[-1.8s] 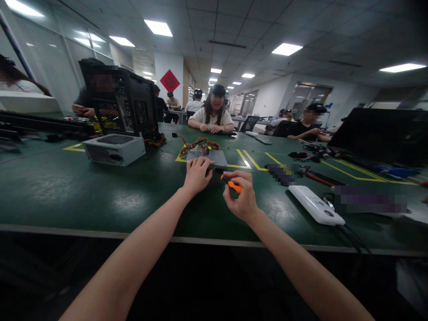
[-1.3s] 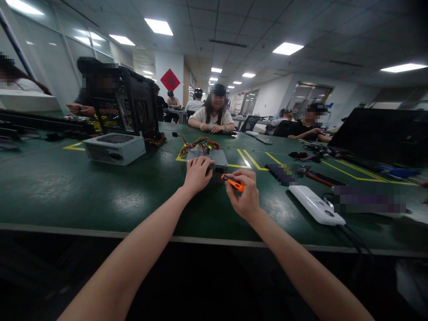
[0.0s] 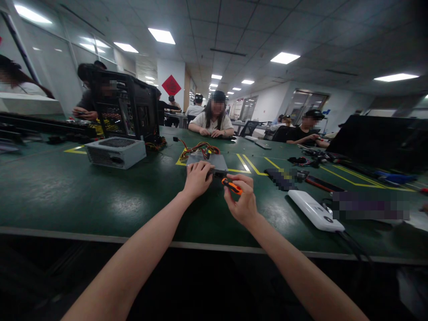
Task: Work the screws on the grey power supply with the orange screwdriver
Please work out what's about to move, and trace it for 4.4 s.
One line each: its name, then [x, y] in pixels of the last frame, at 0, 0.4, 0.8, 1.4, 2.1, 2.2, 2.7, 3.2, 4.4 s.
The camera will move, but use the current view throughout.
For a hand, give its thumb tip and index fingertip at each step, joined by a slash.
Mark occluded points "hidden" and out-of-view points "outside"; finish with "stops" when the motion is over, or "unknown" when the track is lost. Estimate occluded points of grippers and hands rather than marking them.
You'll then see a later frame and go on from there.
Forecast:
right hand: [228, 190]/[232, 182] [227, 190]/[229, 182] [228, 192]/[227, 186] [229, 191]/[231, 185] [228, 191]/[231, 184] [227, 190]/[229, 184] [227, 191]/[228, 185] [226, 193]/[222, 188] [226, 193]/[223, 188]

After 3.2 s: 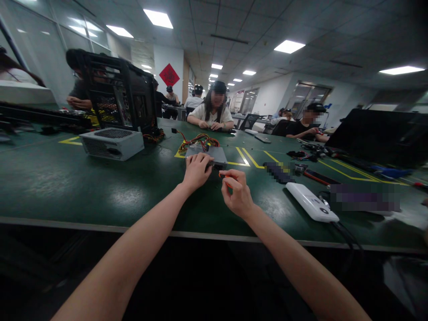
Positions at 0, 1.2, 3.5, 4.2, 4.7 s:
orange and black screwdriver: [223, 176] [224, 177] [264, 169] [256, 170] [252, 175]
left hand: [210, 167]/[214, 161] [210, 167]/[214, 160] [214, 171]/[217, 170] [217, 187]/[219, 186] [218, 169]/[219, 171]
right hand: [225, 184]/[221, 180] [225, 185]/[223, 179] [262, 170]/[277, 166] [255, 172]/[267, 168] [250, 177]/[261, 176]

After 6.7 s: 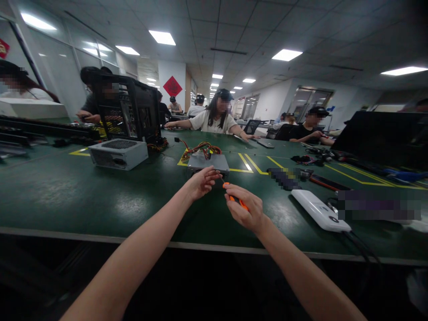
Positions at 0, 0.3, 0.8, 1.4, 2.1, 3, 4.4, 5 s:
orange and black screwdriver: [230, 193] [236, 187] [235, 188] [235, 186] [236, 186] [237, 184] [240, 185] [240, 188]
left hand: [213, 167]/[218, 172] [218, 177]/[221, 180] [219, 179]/[224, 183] [220, 182]/[224, 183] [216, 174]/[220, 173] [208, 174]/[214, 169] unknown
right hand: [228, 200]/[226, 204] [235, 195]/[234, 199] [235, 194]/[234, 196] [236, 192]/[235, 193] [234, 189]/[240, 182] [236, 189]/[239, 184] [242, 193]/[241, 188] [239, 193]/[242, 188]

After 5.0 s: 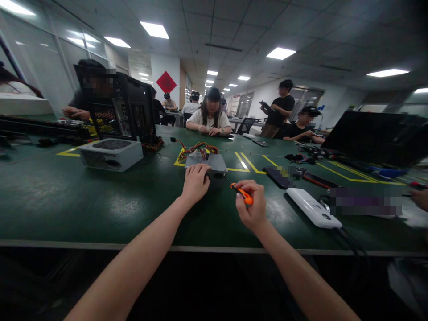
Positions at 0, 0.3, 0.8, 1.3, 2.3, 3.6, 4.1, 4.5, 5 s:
right hand: [238, 195]/[241, 190] [236, 195]/[236, 196] [232, 200]/[234, 199] [229, 201]/[234, 202] [230, 204]/[233, 202] [237, 195]/[239, 193] [237, 195]/[238, 191] [239, 195]/[241, 190] [238, 194]/[238, 188]

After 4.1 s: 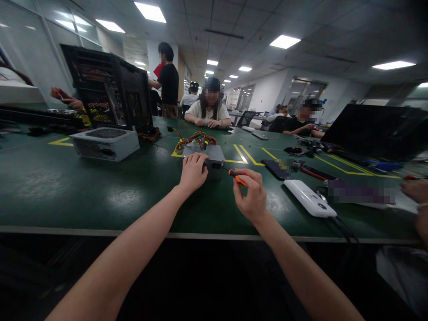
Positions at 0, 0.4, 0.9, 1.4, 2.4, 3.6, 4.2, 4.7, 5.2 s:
left hand: [204, 167]/[210, 159] [204, 167]/[210, 159] [205, 167]/[210, 159] [205, 168]/[210, 159] [205, 168]/[210, 159] [211, 181]/[223, 168] stops

